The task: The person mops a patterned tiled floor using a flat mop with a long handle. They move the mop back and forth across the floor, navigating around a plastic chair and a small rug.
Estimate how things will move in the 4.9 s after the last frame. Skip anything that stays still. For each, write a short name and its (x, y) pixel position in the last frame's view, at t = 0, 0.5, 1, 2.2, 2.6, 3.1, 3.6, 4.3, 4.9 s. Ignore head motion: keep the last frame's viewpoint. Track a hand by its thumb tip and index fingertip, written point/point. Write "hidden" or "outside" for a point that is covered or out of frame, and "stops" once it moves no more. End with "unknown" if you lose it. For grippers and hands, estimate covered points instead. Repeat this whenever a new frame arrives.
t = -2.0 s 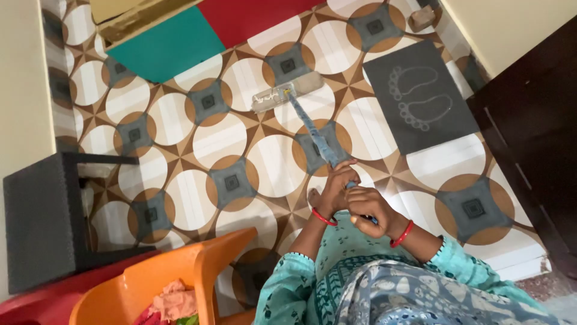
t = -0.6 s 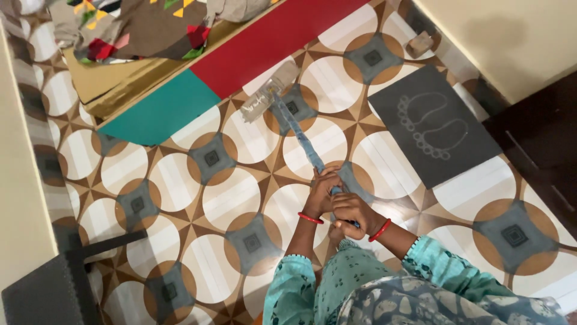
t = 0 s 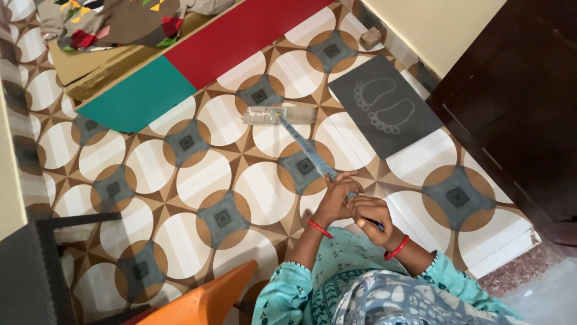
flat mop with long blue handle: (306, 147) (312, 139) (289, 105) (264, 57) (289, 12) outside outside outside (331, 24)
left hand: (362, 207)/(358, 196) (364, 202)/(359, 194) (331, 172)/(328, 167) (294, 112)/(285, 109) (333, 49)/(328, 31) (352, 30)/(356, 18) (354, 24)/(362, 10) (420, 25)/(425, 15) (356, 86)/(348, 78)
right hand: (359, 223)/(364, 224) (367, 223)/(371, 218) (311, 182)/(323, 180) (262, 120)/(277, 124) outside/(338, 17) outside outside outside (340, 89)/(348, 91)

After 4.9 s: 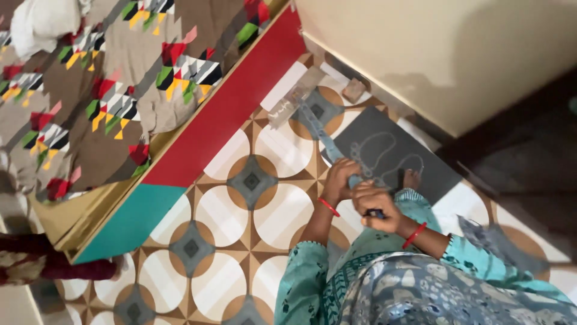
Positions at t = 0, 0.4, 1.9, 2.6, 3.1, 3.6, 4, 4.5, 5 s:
flat mop with long blue handle: (324, 137) (324, 183) (299, 162) (308, 230) (303, 210) (298, 160) (299, 187) (301, 239) (297, 212)
left hand: (369, 183)/(356, 176) (370, 226)/(352, 221) (327, 209)/(324, 209) (349, 281)/(348, 281) (358, 268)/(355, 264) (350, 212)/(351, 210) (334, 243)/(335, 243) (360, 283)/(359, 285) (340, 278)/(338, 278)
right hand: (364, 223)/(371, 216) (362, 286)/(371, 280) (304, 251)/(311, 252) outside outside (327, 254)/(338, 260) (316, 302)/(324, 305) outside outside

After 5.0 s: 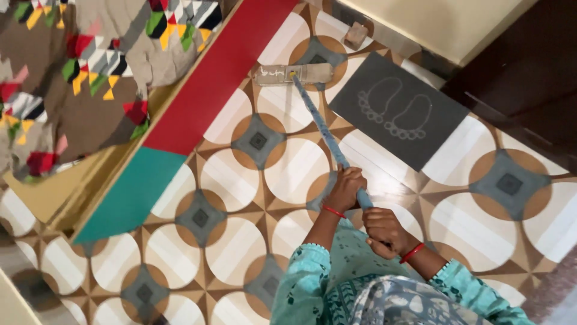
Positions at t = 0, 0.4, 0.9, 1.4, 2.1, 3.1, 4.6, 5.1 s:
flat mop with long blue handle: (323, 127) (316, 100) (316, 109) (330, 137) (308, 83) (322, 119) (307, 99) (318, 130)
left hand: (363, 190)/(362, 190) (350, 155)/(348, 153) (339, 162)/(339, 163) (362, 184)/(360, 180) (339, 131)/(332, 132) (354, 161)/(348, 158) (338, 156)/(327, 159) (355, 177)/(343, 182)
right hand: (367, 235)/(380, 238) (351, 187)/(359, 188) (344, 206)/(348, 206) (365, 228)/(382, 227) (326, 170)/(338, 167) (350, 201)/(364, 199) (318, 186)/(328, 185) (338, 209)/(347, 210)

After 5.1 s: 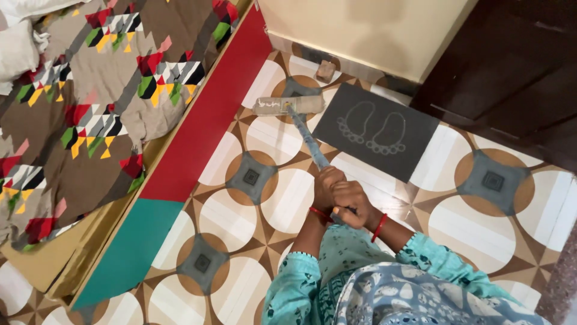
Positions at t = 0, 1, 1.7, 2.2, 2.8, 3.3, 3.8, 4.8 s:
flat mop with long blue handle: (310, 143) (304, 12) outside outside outside outside (229, 7) (235, 112)
left hand: (350, 182)/(339, 188) (376, 13)/(367, 7) outside outside outside outside (270, 25)/(267, 28) (274, 162)/(268, 162)
right hand: (338, 210)/(346, 210) outside outside outside outside outside (233, 18)/(245, 27) (241, 182)/(250, 180)

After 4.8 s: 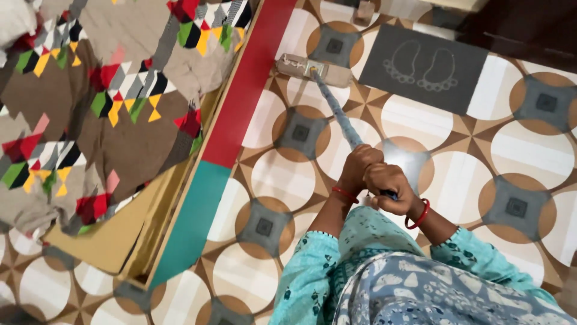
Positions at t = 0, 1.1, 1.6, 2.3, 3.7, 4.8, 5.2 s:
flat mop with long blue handle: (339, 113) (473, 178) (452, 137) (540, 157) (488, 106) outside outside
left hand: (387, 167)/(377, 166) (575, 213)/(556, 215) (542, 161)/(526, 165) outside (541, 100)/(533, 107) outside outside
right hand: (377, 201)/(385, 196) outside outside outside outside outside outside

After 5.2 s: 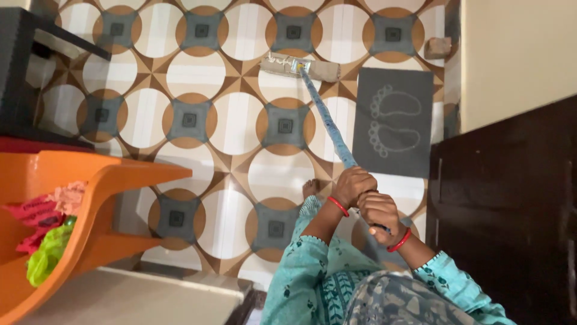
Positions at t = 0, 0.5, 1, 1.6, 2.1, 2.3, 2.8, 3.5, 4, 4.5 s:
flat mop with long blue handle: (329, 123) (328, 43) (320, 52) (316, 150) (313, 99) (308, 62) (282, 13) (270, 105) (270, 92) (259, 26)
left hand: (377, 192)/(369, 190) (363, 110)/(355, 110) (350, 111)/(343, 111) (361, 195)/(351, 194) (350, 160)/(342, 162) (345, 130)/(336, 132) (312, 80)/(304, 79) (311, 165)/(302, 165) (303, 158)/(292, 156) (280, 102)/(272, 100)
right hand: (369, 228)/(375, 222) (352, 121)/(358, 123) (340, 135)/(344, 129) (350, 243)/(361, 233) (334, 195)/(343, 190) (327, 153)/(334, 153) (289, 93)/(297, 91) (282, 203)/(299, 194) (270, 186)/(285, 184) (247, 116)/(259, 116)

